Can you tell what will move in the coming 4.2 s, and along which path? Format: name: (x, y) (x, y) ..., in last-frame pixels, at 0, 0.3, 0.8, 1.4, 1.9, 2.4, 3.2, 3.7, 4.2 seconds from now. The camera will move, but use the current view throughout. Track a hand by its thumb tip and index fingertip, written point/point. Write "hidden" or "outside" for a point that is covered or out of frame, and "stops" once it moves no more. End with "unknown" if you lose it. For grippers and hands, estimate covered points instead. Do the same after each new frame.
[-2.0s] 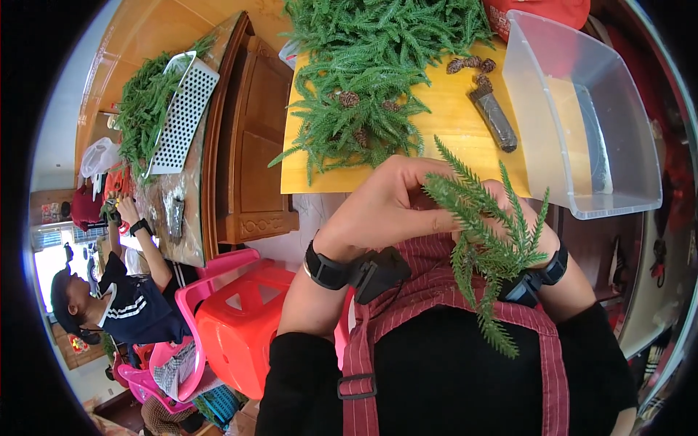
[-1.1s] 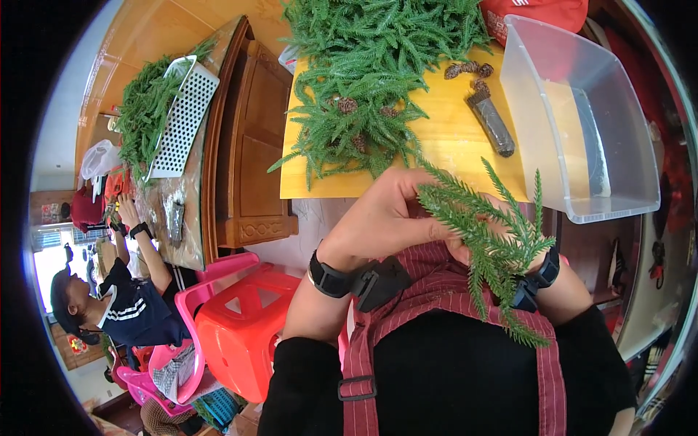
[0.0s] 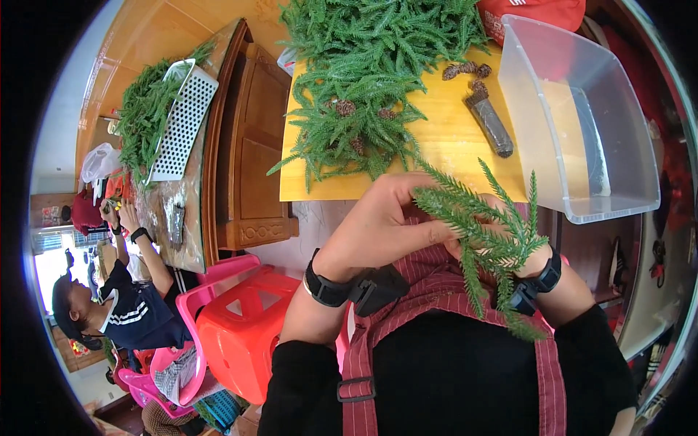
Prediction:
green artificial pine sprig: (482, 231) (484, 227) (451, 159) (467, 178) (480, 180) (484, 180) (475, 173) (457, 148) (449, 130)
left hand: (455, 231)/(463, 213) (456, 227)/(463, 210) (425, 167)/(421, 151) (431, 190)/(439, 169) (439, 198)/(451, 179) (440, 203)/(452, 180) (444, 191)/(440, 174) (431, 164)/(425, 162) (426, 151)/(412, 148)
right hand: (458, 228)/(449, 233) (461, 226)/(450, 230) (458, 185)/(441, 182) (470, 157)/(450, 155) (465, 160)/(460, 167) (468, 160)/(459, 168) (474, 166)/(467, 162) (458, 157)/(444, 154) (452, 142)/(440, 149)

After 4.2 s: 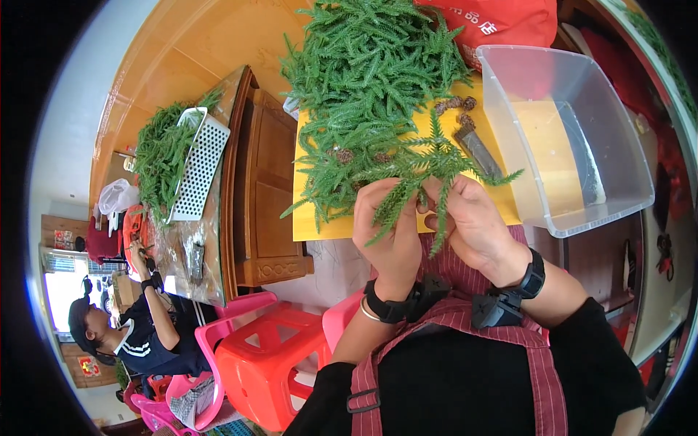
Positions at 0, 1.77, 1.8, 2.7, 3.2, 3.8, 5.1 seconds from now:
green artificial pine sprig: (430, 170) (429, 196) (428, 196) (432, 199) (431, 197) (428, 198) (443, 214)
left hand: (411, 191)/(399, 190) (418, 208)/(399, 186) (416, 207)/(400, 187) (413, 210)/(400, 195) (422, 207)/(400, 185) (409, 199)/(402, 189) (421, 208)/(419, 201)
right hand: (432, 181)/(422, 188) (446, 208)/(441, 175) (446, 207)/(441, 175) (452, 200)/(447, 183) (450, 204)/(447, 186) (452, 203)/(443, 190) (433, 206)/(431, 196)

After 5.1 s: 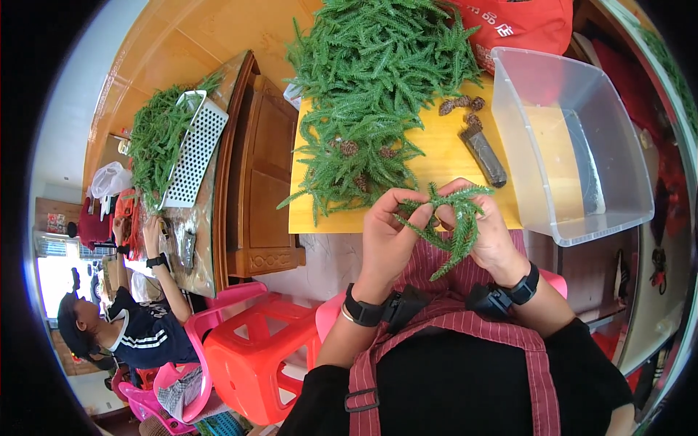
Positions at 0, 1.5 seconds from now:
green artificial pine sprig: (449, 215) (431, 199)
left hand: (427, 208)/(425, 200) (414, 191)/(408, 190)
right hand: (440, 206)/(438, 196) (471, 179)/(470, 168)

